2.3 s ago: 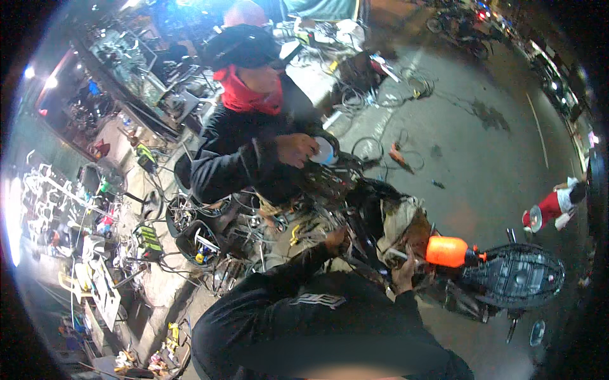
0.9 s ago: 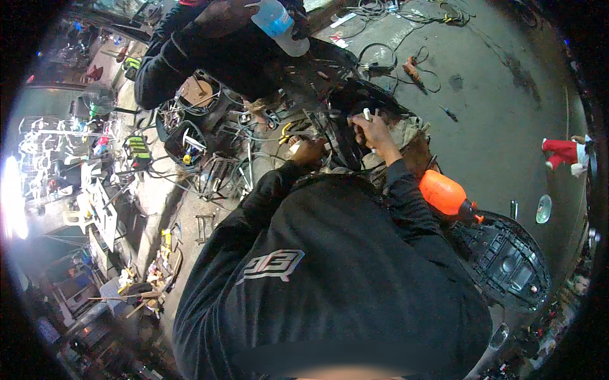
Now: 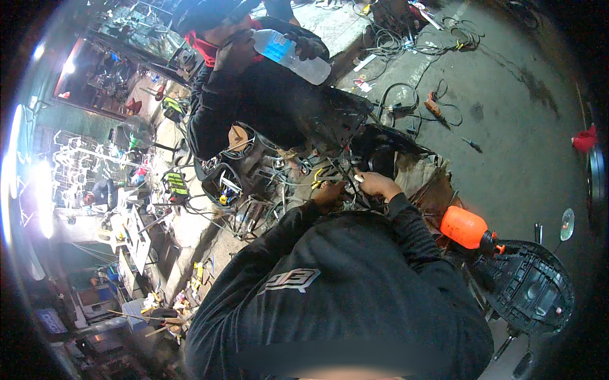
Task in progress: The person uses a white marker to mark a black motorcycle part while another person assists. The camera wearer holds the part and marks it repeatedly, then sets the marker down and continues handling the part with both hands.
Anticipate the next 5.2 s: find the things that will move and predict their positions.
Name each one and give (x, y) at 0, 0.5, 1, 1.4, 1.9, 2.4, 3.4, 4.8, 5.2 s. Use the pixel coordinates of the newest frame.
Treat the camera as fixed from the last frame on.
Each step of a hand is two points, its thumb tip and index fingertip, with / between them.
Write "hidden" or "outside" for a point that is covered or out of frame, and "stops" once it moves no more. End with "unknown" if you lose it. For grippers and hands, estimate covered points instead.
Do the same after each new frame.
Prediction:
white marker: (359, 178) (359, 177) (353, 173) (355, 170) (355, 170) (357, 173) (345, 105) (362, 114) (361, 114)
right hand: (362, 184)/(356, 177) (354, 184)/(363, 186) (341, 177)/(352, 187) (347, 178)/(350, 183) (346, 179)/(356, 183) (349, 177)/(358, 183) (335, 107)/(340, 104) (349, 112)/(352, 113) (347, 112)/(352, 111)

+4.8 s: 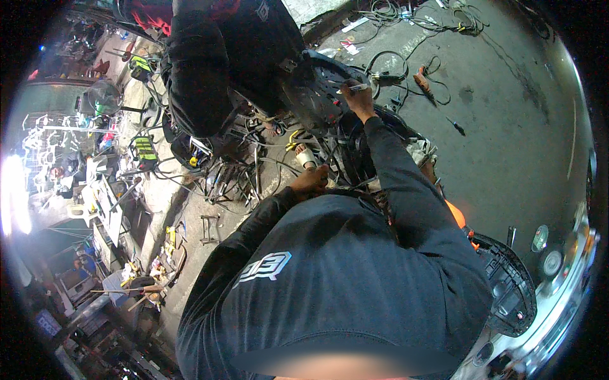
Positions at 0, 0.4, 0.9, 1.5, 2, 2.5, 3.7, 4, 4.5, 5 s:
white marker: (354, 88) (353, 88) (356, 86) (355, 86) (356, 86) (358, 84) (359, 122) (339, 162) stops
left hand: (328, 171)/(327, 177) (329, 169)/(327, 176) (327, 169)/(327, 175) (330, 170)/(325, 176) (330, 173)/(325, 178) (330, 176)/(326, 178) (329, 175)/(328, 176) (329, 187)/(327, 180) (334, 182)/(334, 179) (336, 178)/(345, 173)
right hand: (340, 84)/(343, 85) (338, 85)/(343, 83) (340, 83)/(345, 83) (338, 84)/(344, 83) (339, 85)/(344, 82) (341, 83)/(345, 82) (346, 113)/(346, 109) (322, 160)/(317, 152) stops

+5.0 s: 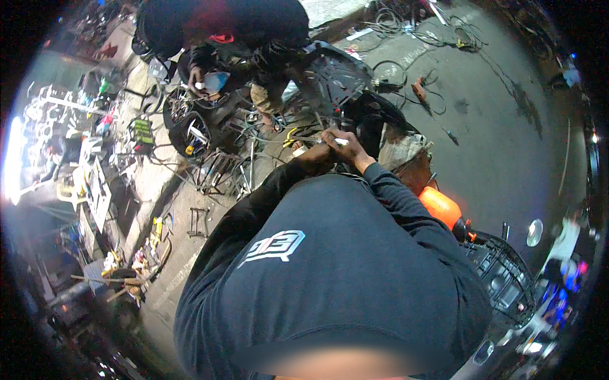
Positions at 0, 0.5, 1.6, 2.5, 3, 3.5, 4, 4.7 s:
white marker: (340, 142) (339, 145) (342, 144) (327, 144) (334, 145) stops
left hand: (337, 160)/(345, 156) (335, 153)/(342, 150) (337, 155)/(336, 154) (322, 153)/(329, 144) (317, 160)/(326, 154) (322, 156)/(327, 148) (321, 156)/(325, 151) (326, 155)/(330, 146)

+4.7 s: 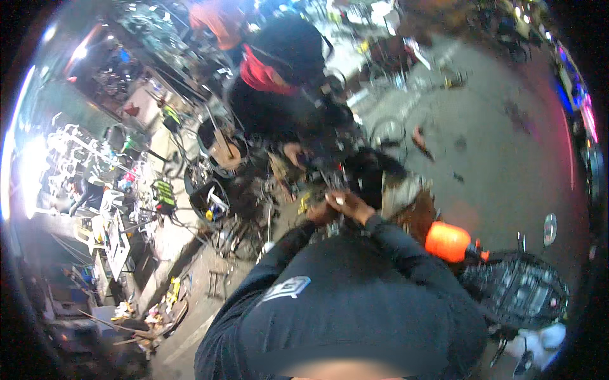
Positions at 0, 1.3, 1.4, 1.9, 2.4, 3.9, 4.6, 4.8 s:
white marker: (339, 199) (341, 198) (340, 198) (342, 197) (343, 197) (341, 197) (341, 196) (347, 187)
left hand: (334, 210)/(337, 201) (331, 218)/(331, 213) (331, 217)/(330, 213) (334, 219)/(333, 216) (337, 217)/(337, 213) (335, 217)/(334, 213) stops
right hand: (329, 201)/(328, 194) (329, 197)/(329, 195) (328, 197)/(328, 195) (330, 196)/(329, 193) (330, 196)/(331, 195) (328, 200)/(329, 196) (327, 195)/(327, 192) (335, 182)/(335, 179)

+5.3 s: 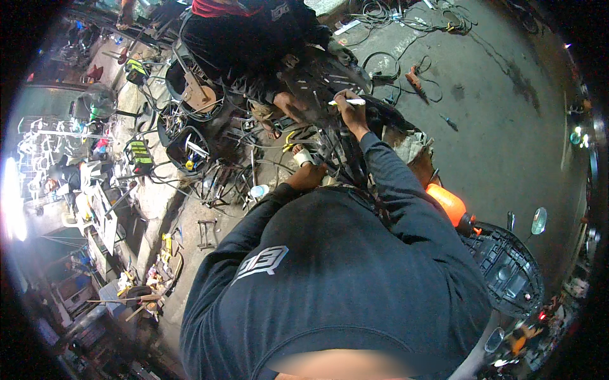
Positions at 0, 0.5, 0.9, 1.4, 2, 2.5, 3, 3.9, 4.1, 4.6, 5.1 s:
white marker: (349, 102) (346, 122) (356, 132) (345, 96) (337, 99) (336, 99) (336, 98) (336, 97) (336, 97) (334, 78) (315, 71)
left hand: (322, 176)/(322, 167) (319, 174)/(319, 168) (322, 176)/(322, 170) (323, 176)/(320, 169) (322, 171)/(321, 169) (320, 178)/(320, 161) (318, 177)/(319, 165) (322, 182)/(319, 177) (325, 173)/(322, 170) (322, 176)/(324, 174) (317, 163)/(314, 156)
right hand: (337, 96)/(335, 100) (334, 113)/(334, 113) (343, 124)/(340, 126) (332, 94)/(332, 97) (323, 100)/(323, 101) (321, 100)/(324, 100) (321, 98)/(323, 99) (322, 99)/(325, 99) (320, 99)/(323, 99) (320, 77)/(320, 81) (301, 71)/(305, 73)

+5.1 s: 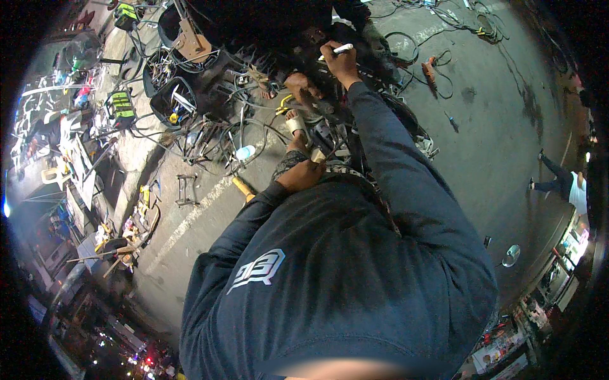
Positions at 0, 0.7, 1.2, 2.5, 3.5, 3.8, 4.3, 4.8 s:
white marker: (338, 50) (342, 51) (345, 56) (343, 57) (348, 55) (385, 58) (363, 54) (361, 54)
left hand: (320, 159)/(318, 148) (324, 170)/(321, 172) (322, 172)/(321, 171) (322, 173)/(319, 175) stops
right hand: (321, 47)/(325, 49) (325, 48)/(326, 51) (328, 53)/(330, 55) (326, 53)/(329, 55) (333, 51)/(335, 53) (377, 44)/(373, 47) (351, 43)/(354, 45) (349, 44)/(353, 46)

